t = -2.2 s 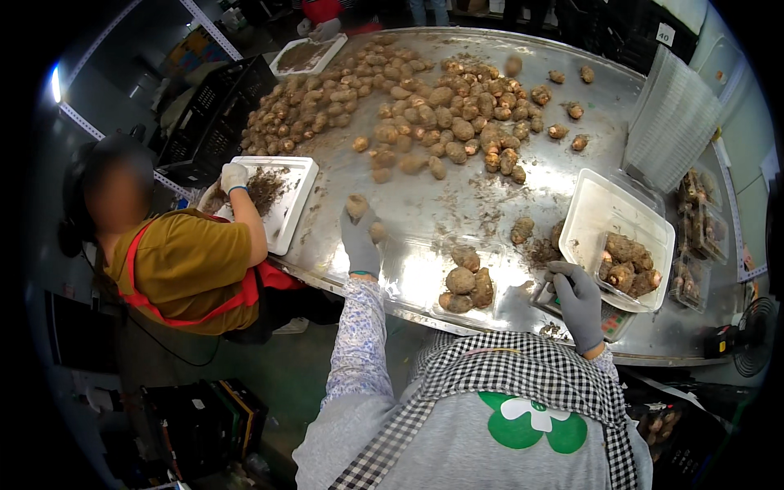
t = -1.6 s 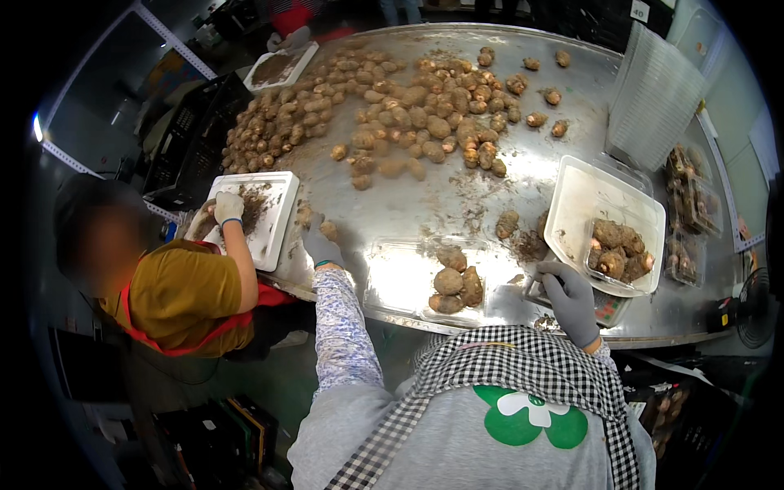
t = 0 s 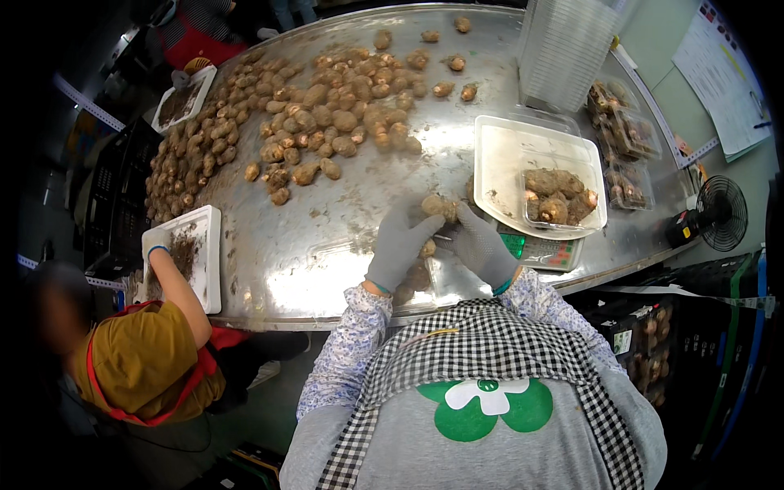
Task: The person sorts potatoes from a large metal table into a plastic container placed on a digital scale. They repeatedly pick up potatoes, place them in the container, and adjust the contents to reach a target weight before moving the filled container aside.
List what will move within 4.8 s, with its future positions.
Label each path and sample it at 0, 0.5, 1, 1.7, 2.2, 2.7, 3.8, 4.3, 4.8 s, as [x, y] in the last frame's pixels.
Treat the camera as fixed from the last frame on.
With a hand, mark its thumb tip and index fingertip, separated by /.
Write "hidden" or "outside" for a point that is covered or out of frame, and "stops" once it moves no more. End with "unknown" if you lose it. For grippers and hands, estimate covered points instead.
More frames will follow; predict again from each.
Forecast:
oblong brown taro: [441, 207] [480, 209] [539, 181] stops
small round brown taro: [425, 246] [417, 237] [448, 222] hidden hidden hidden hidden hidden hidden
large pink-tipped taro: [470, 189] hidden hidden hidden [426, 174] [429, 186] hidden [452, 189] [475, 222]
round brown taro: hidden hidden hidden hidden [573, 187] [573, 187] [560, 163] stops
left hand: [439, 220]/[430, 196] [417, 220]/[420, 212] [460, 218]/[458, 205] [497, 189]/[485, 185] [434, 185]/[429, 162] [437, 201]/[429, 174] [407, 167]/[391, 153] [463, 205]/[451, 176] [485, 256]/[475, 197]
right hand: [459, 207]/[433, 205] [496, 210]/[486, 191] [516, 215]/[519, 191] [589, 180]/[592, 157] [631, 191]/[630, 175] [629, 173]/[623, 164] [563, 200]/[562, 171] [568, 204]/[569, 184] [485, 225]/[473, 226]

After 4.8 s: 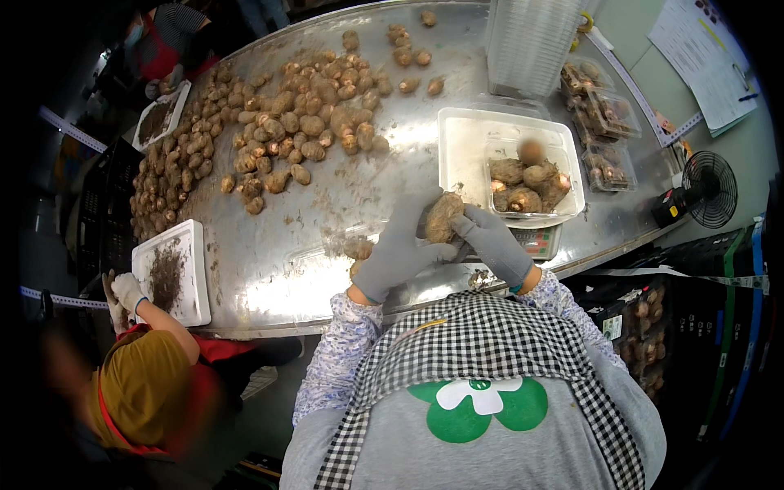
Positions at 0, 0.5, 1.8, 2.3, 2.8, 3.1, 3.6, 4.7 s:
large pink-tipped taro: [442, 217] [418, 208] [400, 210] [475, 174] [491, 174] [475, 167] hidden hidden
round brown taro: [530, 152] [530, 152] [530, 152] [530, 152] [484, 155] [452, 158] [397, 165] [387, 176]
slender brown taro: hidden hidden hidden hidden [599, 178] [535, 178] [415, 184] [392, 211]
left hand: [452, 251]/[437, 191] [415, 233]/[417, 201] [410, 205]/[402, 199] [497, 179]/[479, 158] [501, 167]/[495, 137] [503, 177]/[485, 133] [403, 163]/[403, 148] [395, 186]/[394, 166]
right hand: [451, 219]/[441, 221] [447, 234]/[441, 219] [513, 207]/[518, 195] [536, 156]/[550, 129] [606, 153]/[600, 137] [505, 140]/[501, 119] [584, 132]/[582, 122] [552, 143]/[548, 126]

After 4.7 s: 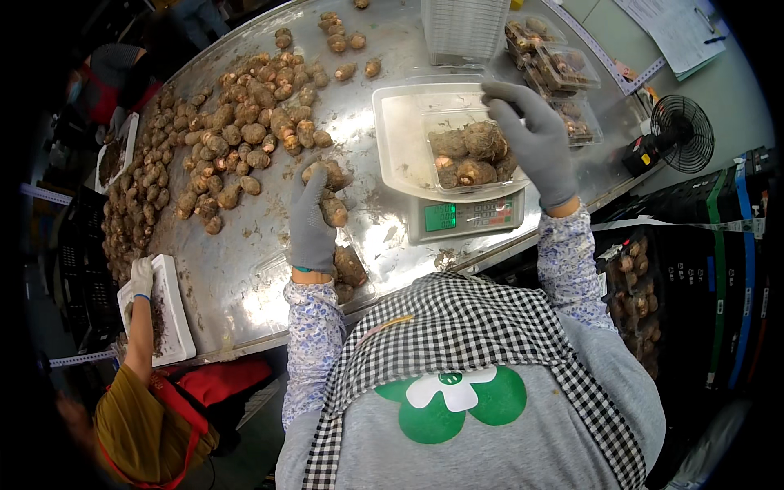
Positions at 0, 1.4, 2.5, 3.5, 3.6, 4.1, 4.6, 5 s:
clear plastic clamshell container: [470, 152] [470, 152] [470, 152] [475, 155] [475, 154] [564, 121] [576, 116] [580, 113]
round brown taro: [325, 174] [387, 218] stops
slender brown taro: [333, 211] [384, 244] stops
left hand: [334, 183]/[332, 162] [333, 132]/[328, 124] [286, 169]/[289, 153] [434, 185]/[429, 168] [434, 184]/[430, 168] [537, 142]/[535, 139] [558, 127]/[551, 121] [508, 107]/[504, 100]
right hand: [493, 108]/[487, 90] [516, 123]/[520, 102] [593, 108]/[589, 96] [533, 163]/[520, 151] [530, 164]/[517, 157] [606, 146]/[595, 140] [617, 134]/[610, 132] [574, 84]/[570, 72]

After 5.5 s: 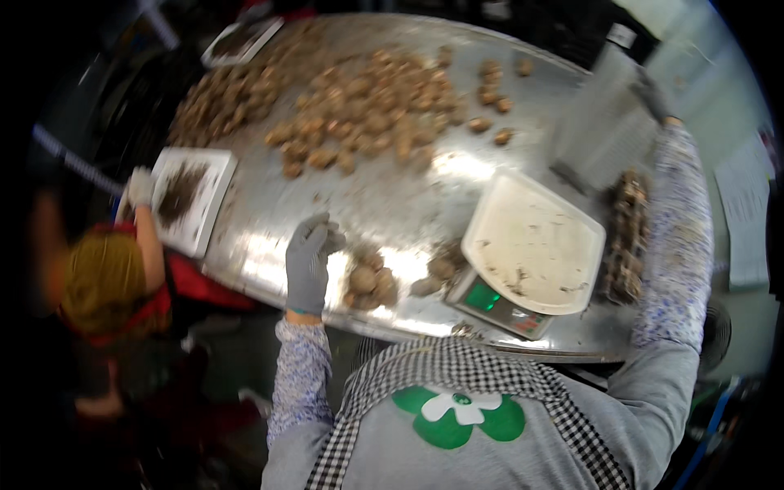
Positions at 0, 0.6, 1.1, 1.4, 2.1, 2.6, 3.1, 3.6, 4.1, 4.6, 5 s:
round brown taro: [441, 266] [441, 266] [441, 266] [441, 266] [441, 266] [441, 266] [441, 266] [435, 261] [430, 257] [425, 253] [421, 261]
slender brown taro: [425, 287] [425, 287] [425, 287] [425, 287] [425, 287] [425, 287] [425, 287] [425, 287] [425, 287] [399, 269] [382, 270]
oval brown taro: hidden hidden hidden hidden [354, 152] [362, 189] [371, 223] [536, 234] [543, 280] stops
left hand: [311, 238]/[316, 225] [331, 296]/[321, 281] [301, 281]/[293, 270] [303, 210]/[302, 191] [335, 150]/[353, 139] [337, 183]/[363, 168] [366, 199]/[379, 198] [531, 242]/[541, 202] [424, 225]/[424, 208] [407, 268]/[400, 250] [371, 256]/[392, 253]
right hand: [613, 72]/[615, 57] [638, 59]/[637, 55] [657, 87]/[657, 87] [654, 91]/[653, 96] [665, 101]/[663, 94] [655, 95]/[652, 99] [687, 82]/[688, 76] [538, 305]/[540, 290] [427, 280]/[432, 271] [428, 244]/[430, 239] [433, 249]/[414, 253]

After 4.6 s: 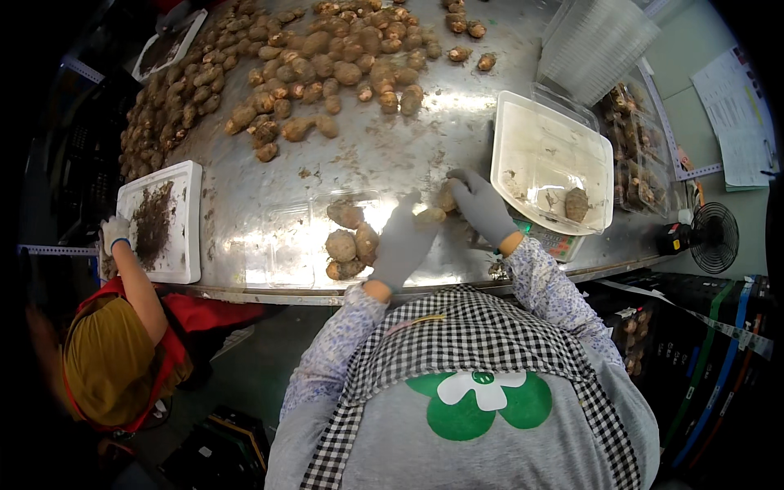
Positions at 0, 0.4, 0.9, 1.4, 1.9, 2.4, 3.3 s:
round brown taro: [447, 196] [447, 205] [471, 225] [422, 194] [367, 214] stops
slender brown taro: [429, 218] [417, 223] [419, 211] [422, 254] [415, 235] [433, 222] [424, 212]
left hand: [437, 216]/[422, 198] [402, 210]/[420, 202] [397, 198]/[421, 194] [428, 264]/[424, 238] [401, 233]/[430, 228] [431, 231]/[436, 206] [426, 247]/[422, 210]
right hand: [454, 186]/[451, 180] [462, 189]/[441, 198] [477, 211]/[452, 202] [428, 210]/[413, 178] [434, 202]/[421, 193] [445, 231]/[435, 204] [440, 213]/[430, 197]

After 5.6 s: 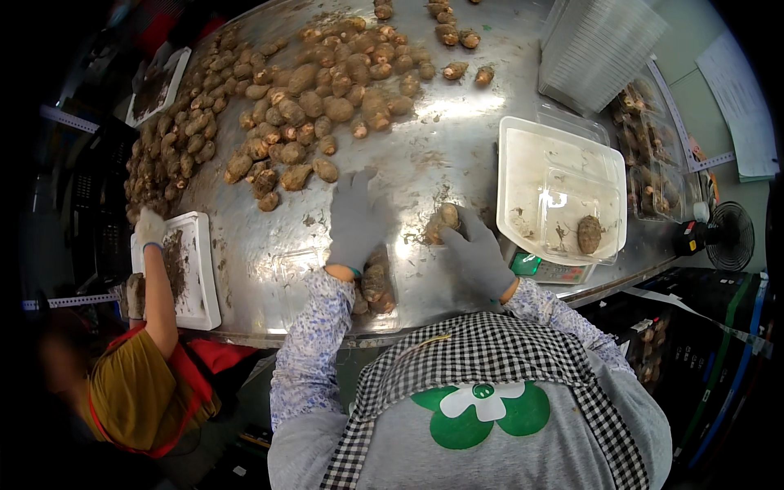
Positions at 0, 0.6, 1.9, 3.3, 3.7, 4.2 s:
slender brown taro: [448, 218] [446, 233] [585, 200] stops
small orange-tipped taro: hidden [402, 220] [423, 270] [356, 265] stops
plump brown taro: hidden hidden hidden [364, 217] [413, 229] [427, 231]
large round brown taro: hidden hidden hidden [294, 162] [313, 189] [345, 231]
left hand: [390, 204]/[379, 185] [397, 220]/[405, 199] [425, 278]/[430, 244] [359, 224]/[349, 187] [323, 171]/[310, 143] [341, 242]/[333, 186]
right hand: [440, 234]/[445, 208] [446, 259]/[445, 219] [441, 281]/[437, 251] [383, 236]/[382, 195] [412, 231]/[406, 218] [409, 239]/[406, 214]

